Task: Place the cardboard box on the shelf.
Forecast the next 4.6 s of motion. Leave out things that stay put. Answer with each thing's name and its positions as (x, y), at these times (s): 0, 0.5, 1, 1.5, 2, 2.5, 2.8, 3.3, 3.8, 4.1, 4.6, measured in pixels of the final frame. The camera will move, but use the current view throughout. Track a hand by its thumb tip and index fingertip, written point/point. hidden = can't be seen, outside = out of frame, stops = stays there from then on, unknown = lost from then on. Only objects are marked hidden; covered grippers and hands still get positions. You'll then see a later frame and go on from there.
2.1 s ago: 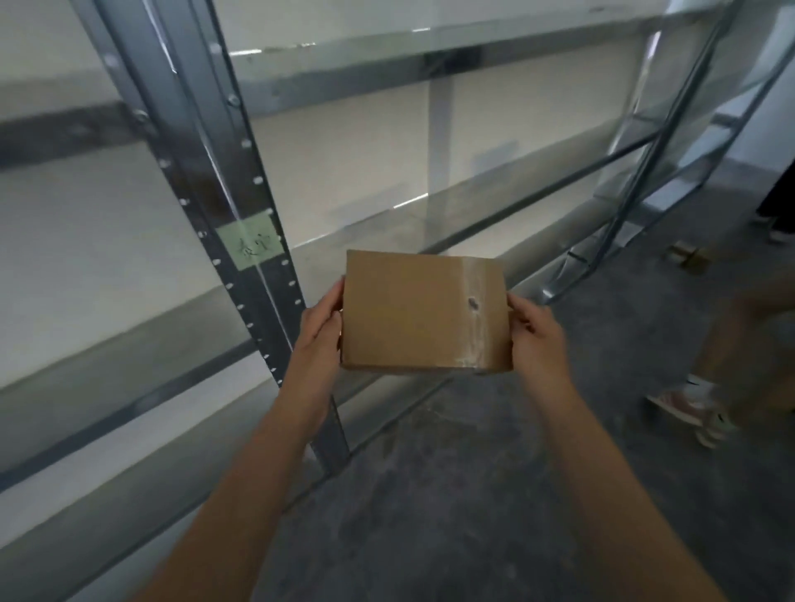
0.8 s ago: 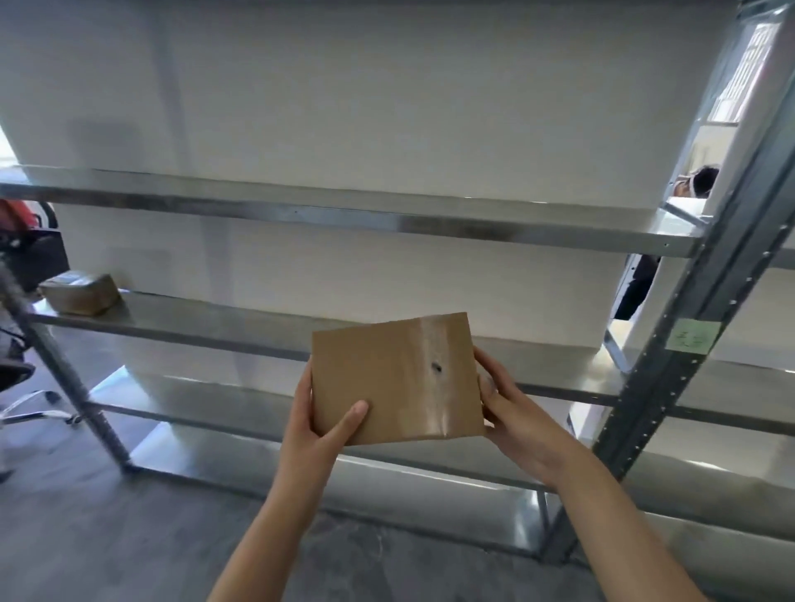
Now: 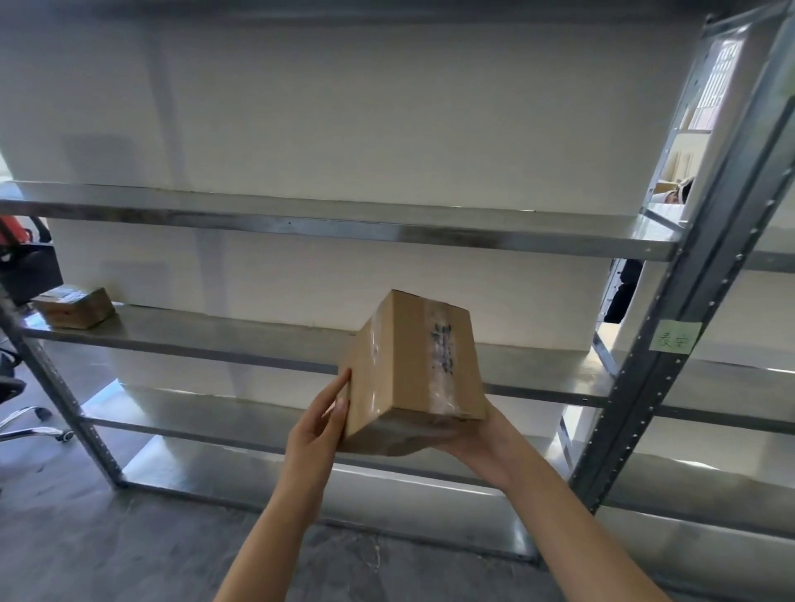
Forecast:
brown cardboard box with green note: (412, 372) (395, 370) (404, 395) (394, 379) (396, 383) (398, 390) (383, 381) (372, 356) (372, 372) (378, 379) (382, 396)
left hand: (346, 401)/(350, 372) (337, 370)/(372, 373) (354, 383)/(360, 349) (340, 374)/(359, 380) (353, 393)/(358, 393) (345, 401)/(353, 390) (328, 378)/(341, 368) (361, 406)/(348, 364) (342, 400)/(341, 371) (333, 393)/(343, 372) (314, 376)/(317, 375)
right hand: (451, 388)/(424, 380) (441, 358)/(425, 361) (446, 362)/(425, 365) (432, 375)/(432, 344) (431, 375)/(429, 355) (440, 378)/(431, 374) (427, 381)/(421, 380) (407, 378)/(419, 338) (409, 372)/(427, 328) (396, 375)/(432, 332) (435, 360)/(424, 348)

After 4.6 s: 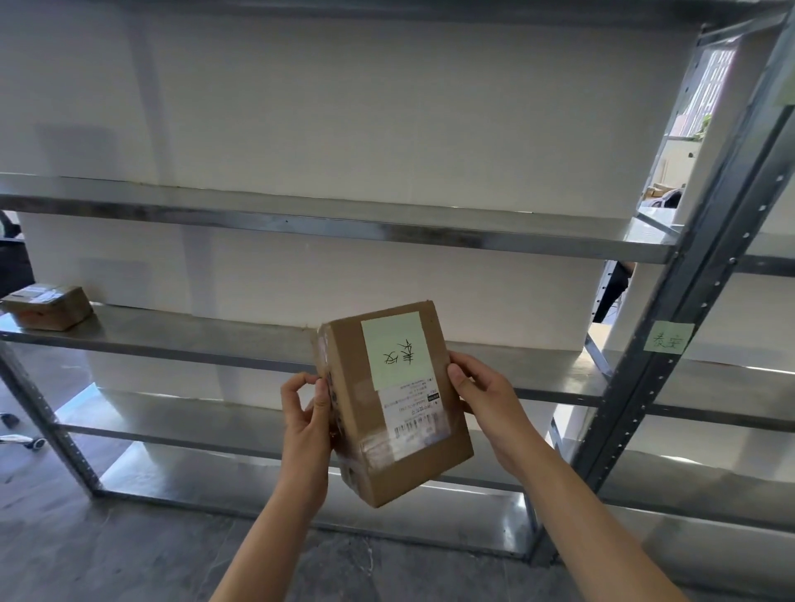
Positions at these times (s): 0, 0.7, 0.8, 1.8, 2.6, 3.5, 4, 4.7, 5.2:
brown cardboard box with green note: (394, 402) (429, 406) (426, 404) (416, 358) (382, 335) (346, 348) (254, 298) (81, 315) outside
left hand: (323, 382)/(325, 381) (387, 507)/(370, 374) (397, 505)/(370, 375) (344, 344)/(354, 328) (349, 339)/(336, 315) (276, 341)/(285, 333) (190, 313)/(186, 293) (1, 340)/outside outside
right hand: (448, 365)/(437, 352) (465, 360)/(459, 332) (464, 356)/(460, 328) (474, 364)/(474, 351) (454, 343)/(459, 338) (403, 341)/(390, 320) (305, 291)/(278, 289) (143, 291)/(105, 302) (27, 301)/outside

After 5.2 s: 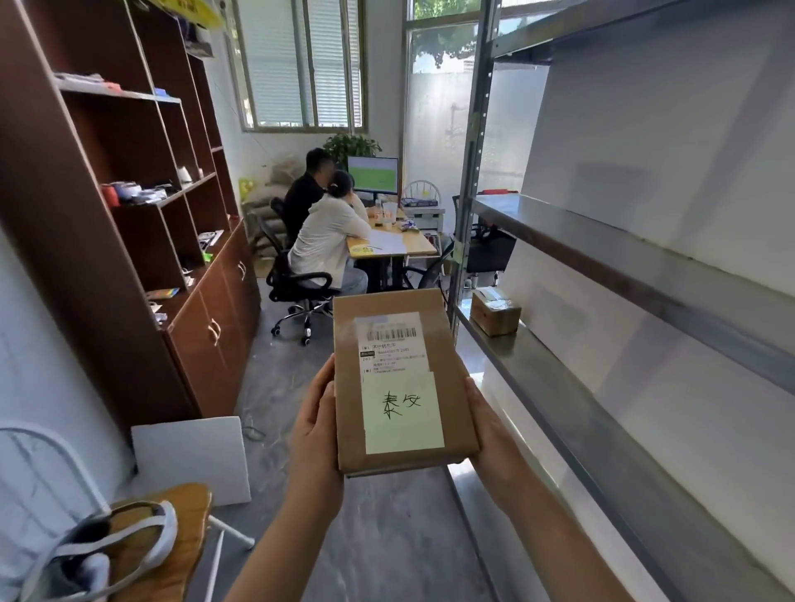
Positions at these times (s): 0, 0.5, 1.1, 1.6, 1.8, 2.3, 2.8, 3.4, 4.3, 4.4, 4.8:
brown cardboard box with green note: (401, 381) (337, 313) (304, 281) (318, 242) (332, 229) (378, 220) (407, 208) (433, 194) (449, 174) (453, 174) (477, 166)
left hand: (337, 385)/(342, 358) (290, 311)/(295, 294) (267, 280)/(270, 266) (287, 239)/(291, 232) (304, 228)/(307, 220) (356, 220)/(360, 212) (395, 207)/(404, 200) (420, 188)/(431, 184) (437, 168)/(451, 164) (442, 167)/(456, 165) (466, 160)/(481, 159)
right hand: (462, 373)/(438, 358) (380, 311)/(371, 301) (337, 279)/(336, 270) (346, 242)/(341, 232) (357, 230)/(354, 221) (400, 221)/(401, 213) (414, 202)/(424, 199) (440, 194)/(453, 190) (451, 174)/(466, 166) (457, 173)/(470, 164) (483, 159)/(491, 151)

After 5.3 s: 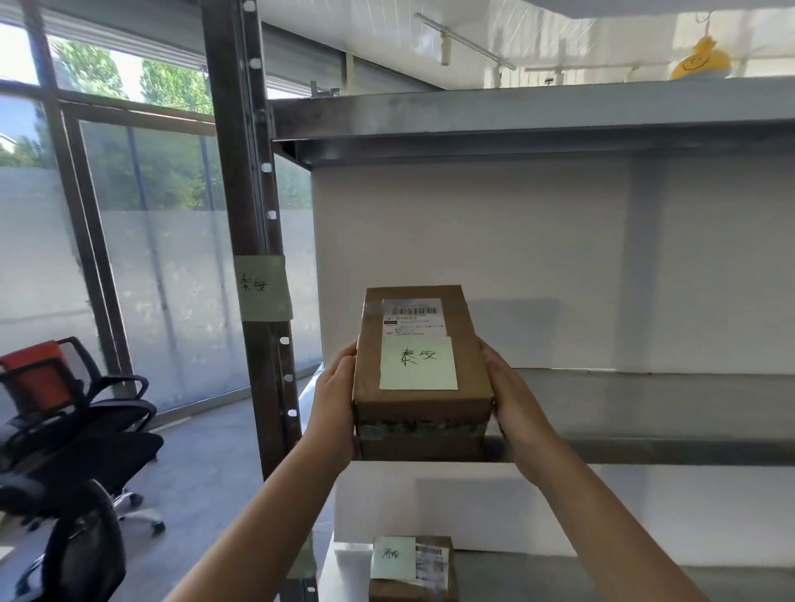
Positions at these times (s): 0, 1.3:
left hand: (356, 355)/(376, 350) (361, 363)/(383, 367)
right hand: (481, 345)/(463, 331) (469, 360)/(445, 358)

